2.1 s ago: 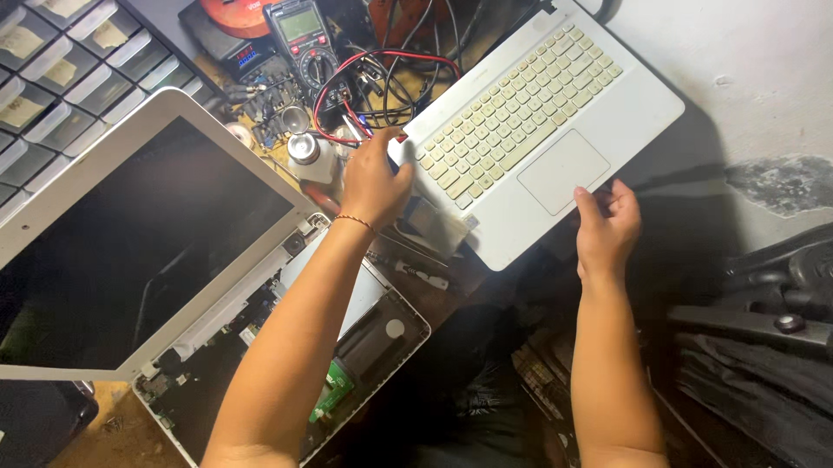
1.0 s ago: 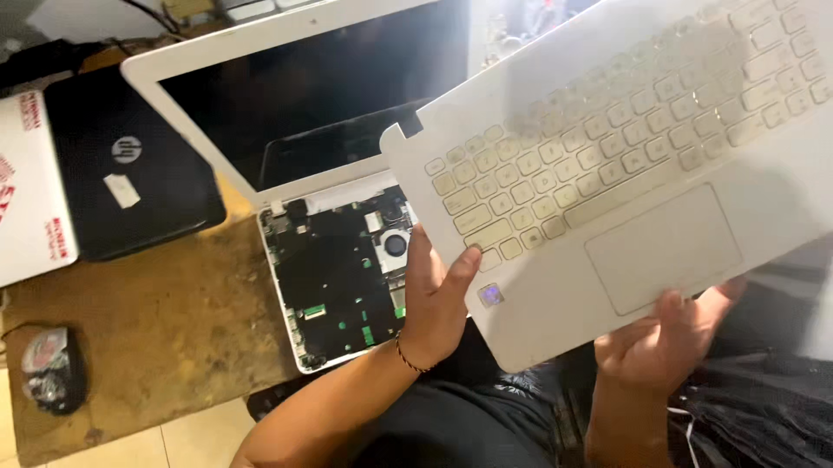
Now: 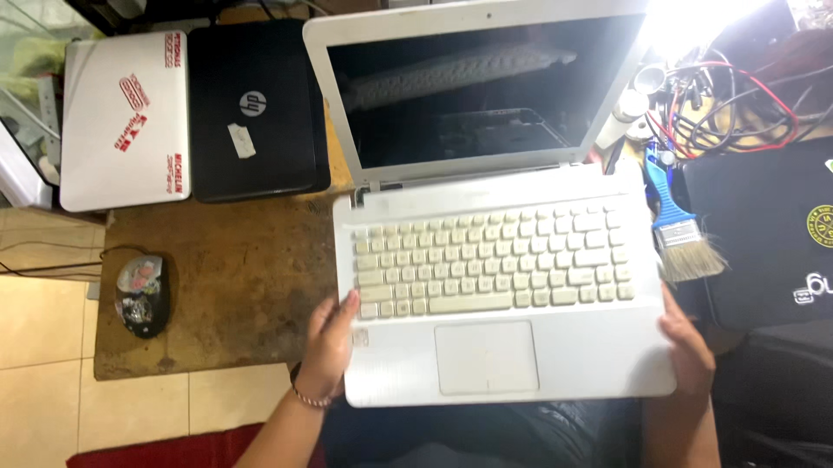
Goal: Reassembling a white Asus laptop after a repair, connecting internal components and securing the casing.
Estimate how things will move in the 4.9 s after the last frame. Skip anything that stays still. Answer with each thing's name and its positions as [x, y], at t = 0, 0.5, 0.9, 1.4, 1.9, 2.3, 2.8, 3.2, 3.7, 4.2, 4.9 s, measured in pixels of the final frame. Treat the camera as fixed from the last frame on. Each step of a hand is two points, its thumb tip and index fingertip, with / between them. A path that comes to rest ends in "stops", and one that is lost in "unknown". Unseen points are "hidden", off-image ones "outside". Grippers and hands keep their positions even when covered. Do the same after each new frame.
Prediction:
white keyboard top panel: [501, 289] [478, 292] [478, 256] [478, 254] [477, 254] [477, 257] [477, 257] [476, 255] [473, 254] [472, 254] [480, 254]
left hand: [355, 295]/[369, 293] [343, 306]/[347, 292] [360, 287]/[352, 258] [366, 287]/[356, 257] [373, 287]/[358, 255] [370, 290]/[361, 254] [365, 286]/[353, 259] [369, 290]/[356, 258] [383, 271]/[362, 231] [425, 256]/[397, 205] [426, 233]/[392, 192]
right hand: [665, 320]/[639, 269] [603, 310]/[602, 281] [597, 269]/[605, 242] [594, 266]/[604, 240] [587, 267]/[604, 240] [592, 266]/[608, 240] [589, 266]/[605, 239] [586, 268]/[601, 240] [578, 270]/[598, 243] [538, 275]/[567, 229] [452, 246]/[464, 203]

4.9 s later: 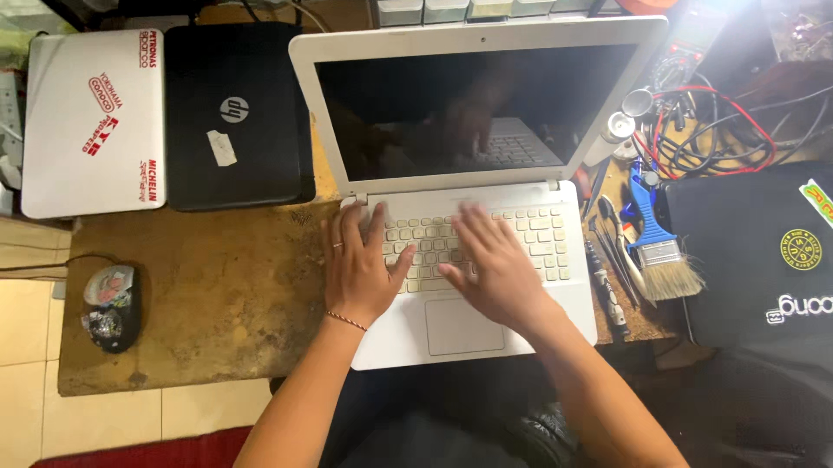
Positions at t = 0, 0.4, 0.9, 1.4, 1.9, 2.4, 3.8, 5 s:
left hand: [415, 251]/[381, 208] [389, 250]/[379, 207] [384, 250]/[379, 208] [384, 252]/[377, 209] [385, 251]/[379, 209] [379, 246]/[362, 205] [362, 284]/[361, 245] [461, 368]/[481, 331]
right hand: [441, 266]/[454, 220] [386, 252]/[387, 211] [454, 236]/[459, 201] [495, 241]/[507, 196] [523, 234]/[555, 193] [541, 248]/[559, 216] [376, 403]/[382, 324] [503, 116]/[531, 68]

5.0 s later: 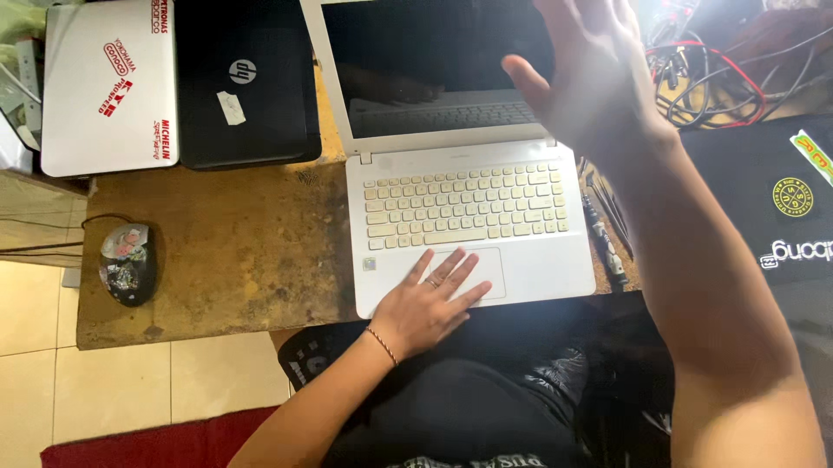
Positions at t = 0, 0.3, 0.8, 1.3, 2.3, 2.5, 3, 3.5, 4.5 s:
white Asus laptop: [458, 152] [460, 151] [484, 223] [476, 225] [666, 145] [572, 153] [460, 235] [464, 225] [466, 225]
left hand: [469, 317]/[488, 281] [466, 311]/[488, 291] [470, 334]/[474, 325] [394, 286]/[351, 258] [429, 237]/[420, 226] [369, 228]/[382, 218] [359, 227]/[332, 228] [372, 214]/[344, 205] [434, 214]/[416, 178]
right hand: [509, 55]/[536, 4] [482, 24]/outside [495, 295]/[497, 286] [470, 319]/[461, 279] [616, 270]/[651, 249] [585, 278]/[615, 266] [556, 233]/[576, 218] [561, 224]/[578, 219] [471, 211]/[488, 171]

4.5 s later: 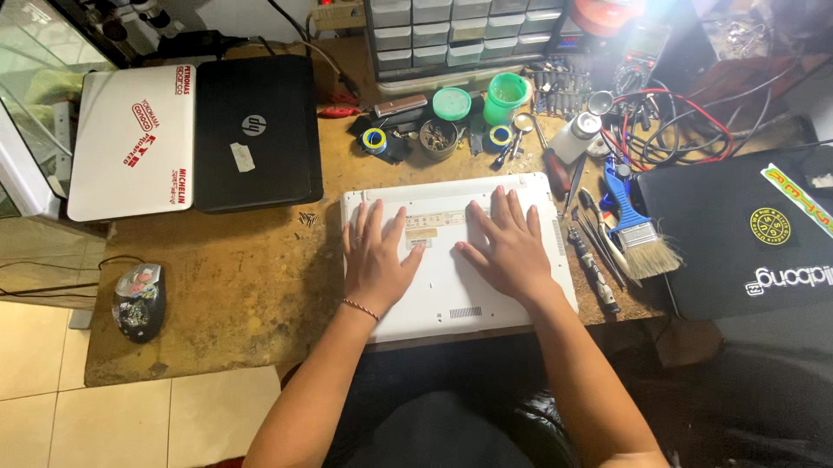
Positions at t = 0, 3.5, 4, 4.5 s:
left hand: [422, 245]/[406, 213] outside outside outside

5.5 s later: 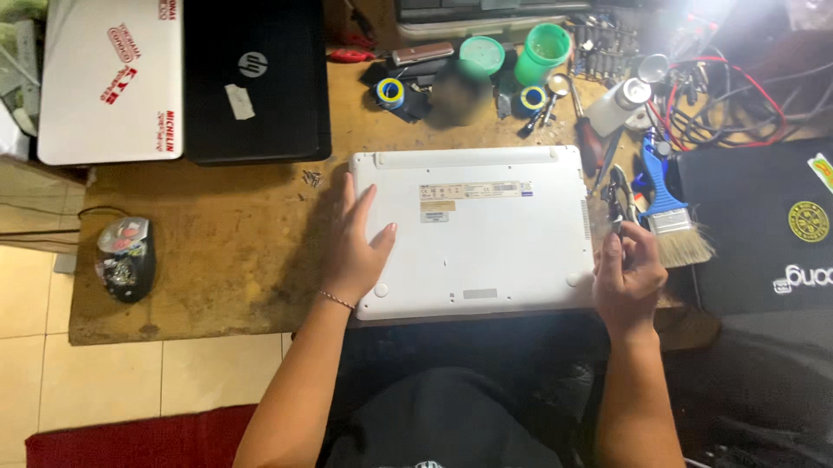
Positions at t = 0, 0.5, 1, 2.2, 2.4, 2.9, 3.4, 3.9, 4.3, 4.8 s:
black and grey precision screwdriver: [618, 224] [482, 125] [486, 134] [506, 123] [503, 125] stops
left hand: [392, 225]/[373, 187] [382, 235]/[375, 194] [303, 184]/[304, 175] [302, 193]/[298, 171] [299, 191]/[306, 169] [291, 184]/[300, 181] [301, 191]/[314, 166] [288, 190]/[296, 178] [283, 176]/[270, 206] [306, 186]/[306, 181]
right hand: [614, 236]/[614, 226] [489, 131]/[485, 131] [500, 146]/[499, 144] [527, 142]/[527, 134] stops

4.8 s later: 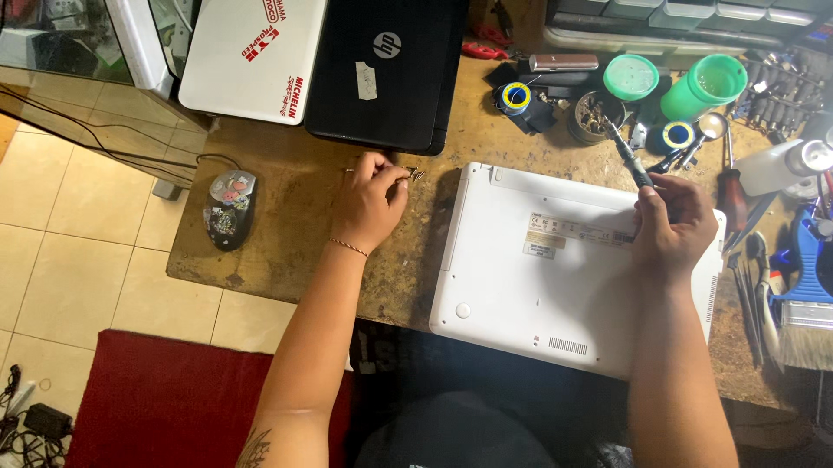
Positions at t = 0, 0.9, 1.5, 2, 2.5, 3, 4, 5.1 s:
black and grey precision screwdriver: [635, 168] [634, 167] [613, 204] [603, 223] [599, 225] [600, 226] [540, 187] [512, 174]
small metal screw: hidden [407, 177] [462, 204] [540, 198] [540, 211] [536, 214] [475, 188] [470, 187]
left hand: [403, 183]/[404, 177] [401, 177]/[401, 177] [465, 208]/[458, 205] [536, 202]/[541, 194] [538, 220]/[542, 201] [536, 218]/[542, 200] [454, 177]/[459, 169] [457, 199]/[468, 190]
right hand: [648, 189]/[651, 179] [649, 192]/[655, 181] [622, 222]/[635, 210] [621, 231]/[631, 224] [620, 230]/[642, 224] [621, 228]/[641, 226] [545, 188]/[563, 179] [506, 176]/[524, 162]

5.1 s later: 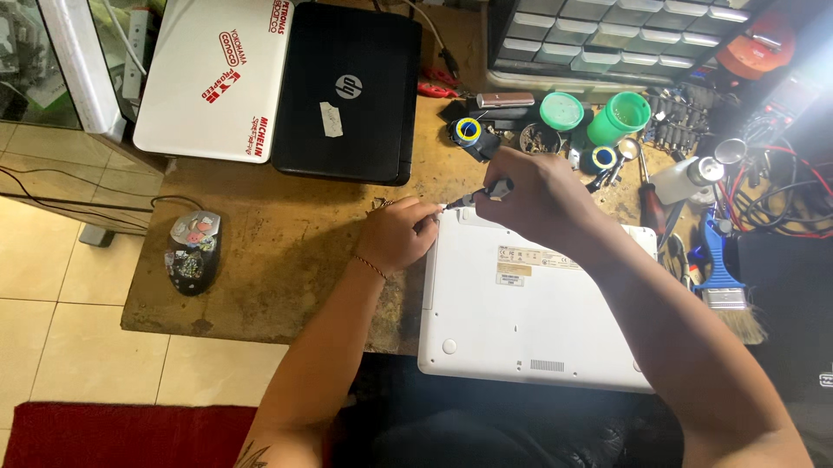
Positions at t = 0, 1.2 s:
black and grey precision screwdriver: [483, 196] [445, 186]
left hand: [430, 222]/[439, 213] [463, 193]/[453, 136]
right hand: [478, 198]/[492, 185] [456, 177]/[473, 162]

